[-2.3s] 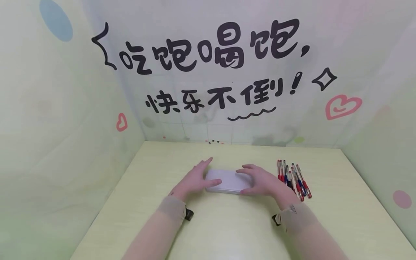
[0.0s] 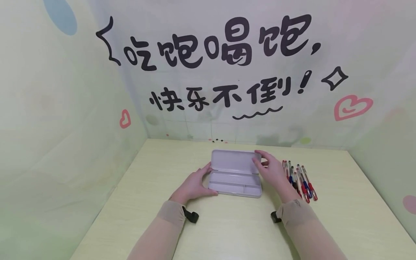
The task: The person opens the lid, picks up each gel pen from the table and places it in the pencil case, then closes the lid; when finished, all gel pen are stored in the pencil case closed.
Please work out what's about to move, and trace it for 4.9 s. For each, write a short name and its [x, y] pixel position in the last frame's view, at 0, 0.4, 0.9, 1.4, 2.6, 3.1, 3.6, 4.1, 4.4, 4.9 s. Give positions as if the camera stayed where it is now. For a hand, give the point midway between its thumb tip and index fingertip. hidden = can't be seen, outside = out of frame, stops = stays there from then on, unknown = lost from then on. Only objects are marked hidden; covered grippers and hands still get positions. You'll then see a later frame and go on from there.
red gel pen: [309, 183] [309, 183] [309, 183] [309, 183] [303, 174] [267, 168] [236, 174] [232, 180] [233, 182] [235, 183]
right hand: [255, 155] [256, 153] [278, 157] [316, 176] [311, 182] [275, 174] [245, 179] [240, 183] [241, 184] [247, 171]

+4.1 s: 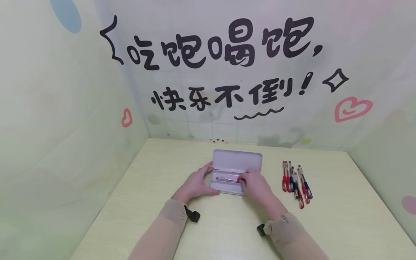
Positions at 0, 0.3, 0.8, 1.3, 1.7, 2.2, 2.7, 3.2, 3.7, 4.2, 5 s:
blue gel pen: [306, 182] [306, 182] [306, 182] [306, 182] [306, 182] [306, 182] [305, 181] [302, 175] [278, 168] [253, 170] [233, 179]
right hand: [241, 183] [241, 184] [248, 171] [278, 165] [300, 170] [310, 181] [309, 186] [307, 180] [285, 173] [261, 174] [240, 180]

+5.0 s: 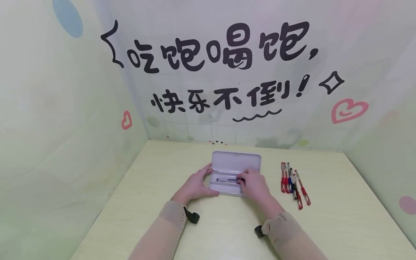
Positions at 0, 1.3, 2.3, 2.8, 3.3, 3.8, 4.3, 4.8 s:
red gel pen: [302, 187] [302, 187] [302, 187] [302, 185] [301, 183] [286, 171] [267, 169] [244, 171]
right hand: [239, 182] [275, 166] [304, 180] [307, 187] [307, 188] [292, 177] [272, 173] [250, 175]

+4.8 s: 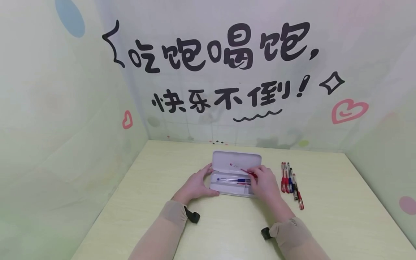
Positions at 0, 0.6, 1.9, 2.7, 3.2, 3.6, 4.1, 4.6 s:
red gel pen: [244, 170] [232, 175] [236, 176] stops
red gel pen: [298, 191] [298, 191] [298, 191] [298, 191] [298, 191] [298, 189] [299, 186] [288, 176]
right hand: [251, 174] [240, 178] [252, 167] [297, 177] [303, 188] [302, 190] [303, 188] [290, 180]

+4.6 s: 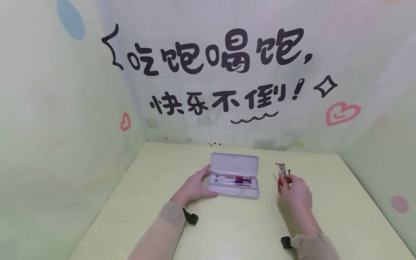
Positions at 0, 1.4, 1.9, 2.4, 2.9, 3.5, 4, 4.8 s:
red gel pen: [284, 177] [231, 177] [230, 179] stops
right hand: [286, 181] [234, 181] [232, 183] [245, 172] [272, 171] [294, 182] [296, 188] [294, 187]

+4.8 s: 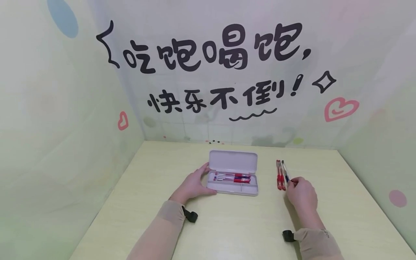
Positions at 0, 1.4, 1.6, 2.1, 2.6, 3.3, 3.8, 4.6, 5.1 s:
black gel pen: [289, 178] [229, 176] [227, 177] stops
right hand: [293, 183] [235, 178] [233, 180] [231, 180] [241, 170] [275, 171] [289, 177] [293, 182] [294, 183]

